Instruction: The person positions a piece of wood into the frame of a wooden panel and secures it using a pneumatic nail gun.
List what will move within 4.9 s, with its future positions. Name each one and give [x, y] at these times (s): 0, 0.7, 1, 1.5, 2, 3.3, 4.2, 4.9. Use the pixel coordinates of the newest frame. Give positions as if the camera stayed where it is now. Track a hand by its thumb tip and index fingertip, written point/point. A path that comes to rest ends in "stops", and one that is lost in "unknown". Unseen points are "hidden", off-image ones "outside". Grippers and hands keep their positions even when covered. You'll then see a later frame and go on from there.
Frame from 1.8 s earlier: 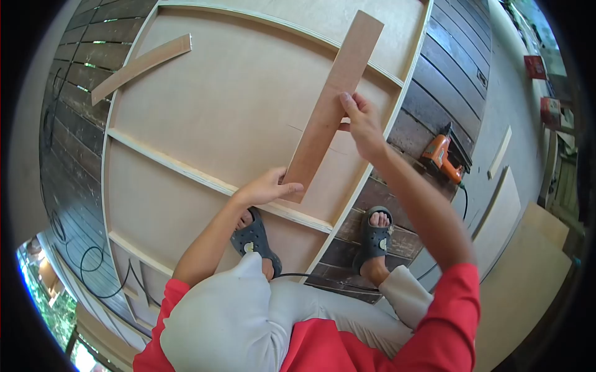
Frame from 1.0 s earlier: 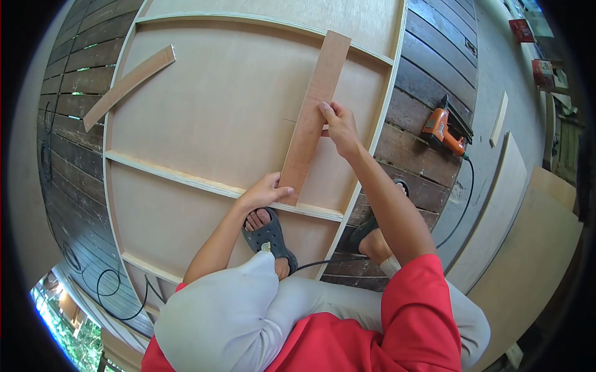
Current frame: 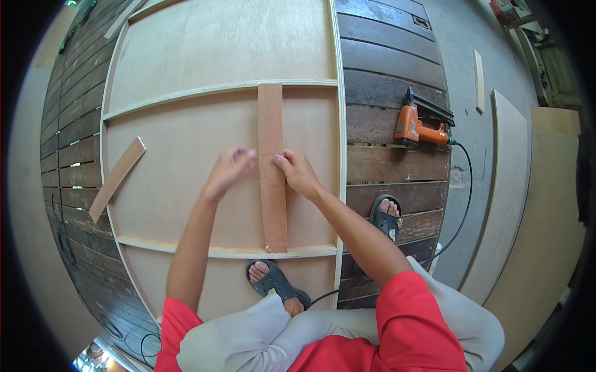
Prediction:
flat reddish-brown plywood strip: [271, 169] [272, 166] [272, 168] [276, 171] [271, 155] [231, 138] [155, 196] outside
orange pneumatic nail gun: [419, 123] [419, 123] [419, 123] [419, 123] [420, 119] [305, 5] hidden hidden
left hand: [253, 152]/[253, 157] [267, 86]/[270, 89] [269, 104]/[273, 107] [273, 118]/[274, 120] [271, 122]/[272, 127] [222, 113]/[217, 121] [98, 176]/[103, 180] unknown
right hand: [275, 156]/[274, 162] [276, 158]/[277, 166] [292, 166]/[297, 166] [472, 164]/[477, 162] [428, 140]/[430, 130] [325, 11]/[312, 2] [303, 39]/[283, 34] [275, 221]/[246, 217]

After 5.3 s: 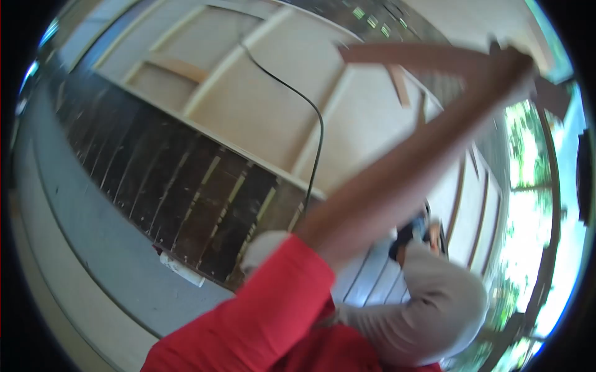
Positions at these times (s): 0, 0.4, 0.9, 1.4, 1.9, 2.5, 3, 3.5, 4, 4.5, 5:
flat reddish-brown plywood strip: [447, 60] [446, 39] [441, 130] [387, 165] [367, 159] [361, 164] [366, 162] [364, 165] stops
long black air hose: [319, 116] [429, 145] [443, 130] [427, 167] stops
left hand: [525, 88]/[523, 87] [536, 127]/[538, 119] [451, 153]/[455, 150] [400, 190]/[397, 185] [386, 178]/[385, 172] [388, 181]/[387, 176] [391, 176]/[391, 175] [387, 177]/[389, 177] [389, 184]/[388, 178] [385, 194]/[396, 180] [385, 193]/[396, 180]
right hand: [407, 207]/[411, 201] [504, 191]/[503, 195] [509, 191]/[511, 194] [411, 197]/[409, 182] [408, 202]/[407, 187] [408, 212]/[407, 198] [409, 190]/[411, 180] [403, 199]/[401, 195] stops

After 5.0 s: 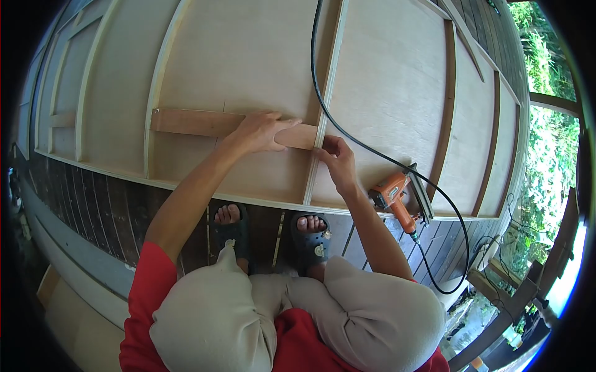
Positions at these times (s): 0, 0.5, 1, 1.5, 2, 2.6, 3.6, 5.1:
right hand: [316, 150]/[322, 138] [316, 147]/[322, 139] [320, 128]/[322, 140] [318, 129]/[324, 140] [316, 142]/[324, 141] [318, 129]/[324, 140] [319, 135]/[324, 142] [367, 173]/[371, 160]

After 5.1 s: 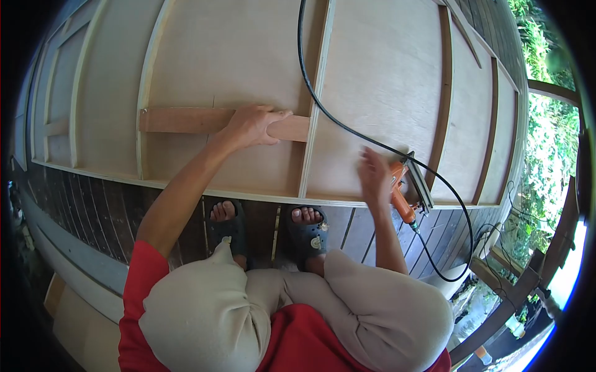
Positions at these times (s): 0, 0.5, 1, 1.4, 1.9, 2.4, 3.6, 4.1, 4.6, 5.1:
flat reddish-brown plywood strip: [223, 121] [226, 121] [225, 122] [227, 122] [229, 121] [233, 120] stops
orange pneumatic nail gun: [404, 186] [401, 182] [409, 189] [397, 182] [370, 154] [368, 145] stops
right hand: [362, 163]/[367, 150] [390, 194]/[406, 174] [404, 200]/[408, 190] [401, 193]/[389, 188] [369, 158]/[358, 149] [364, 153]/[353, 144] [365, 153]/[354, 145] [365, 152]/[353, 144] [365, 153]/[354, 144] [362, 155]/[352, 147]

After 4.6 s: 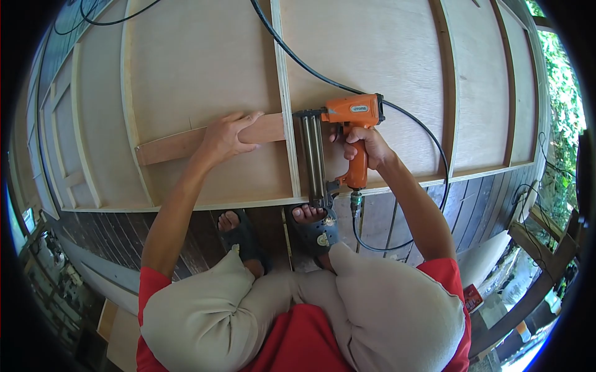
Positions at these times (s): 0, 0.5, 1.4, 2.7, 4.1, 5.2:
flat reddish-brown plywood strip: [208, 138] [209, 139] [207, 139] [208, 139] [194, 138] [194, 138]
orange pneumatic nail gun: [342, 132] [343, 133] [344, 154] [345, 154] [520, 221] [474, 203]
left hand: [253, 146]/[259, 113] [253, 145]/[261, 112] [253, 145]/[259, 112] [254, 153]/[261, 109] [247, 143]/[250, 109] [344, 222]/[299, 240]
right hand: [352, 137]/[338, 129] [350, 140]/[338, 133] [351, 159]/[335, 151] [352, 157]/[340, 149] [508, 224]/[519, 216] [474, 212]/[485, 171]

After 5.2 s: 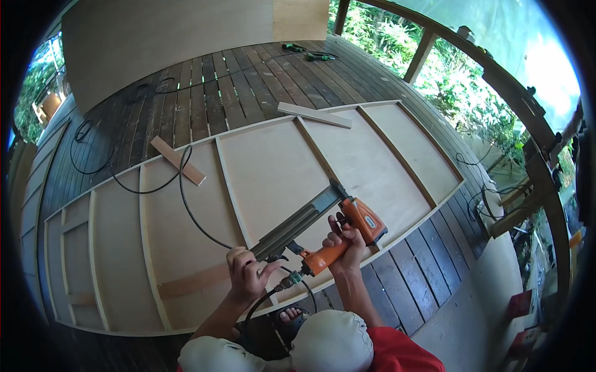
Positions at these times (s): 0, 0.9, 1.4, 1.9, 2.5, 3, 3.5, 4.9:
orange pneumatic nail gun: [333, 228] [331, 233] [350, 229] [339, 237] [316, 241] [322, 235] [431, 214] [325, 273]
left hand: [280, 265]/[259, 267] [305, 265]/[301, 228] [321, 257]/[321, 224] [260, 282]/[284, 265] [270, 300]/[296, 297] [271, 279]/[279, 279] [347, 270]/[347, 240] [226, 283]/[220, 267]
right hand: [345, 233]/[340, 215] [337, 242]/[328, 222] [359, 239]/[353, 219] [353, 239]/[348, 227] [324, 246]/[312, 232] [327, 241]/[318, 222] [423, 224]/[437, 207] [330, 280]/[324, 274]

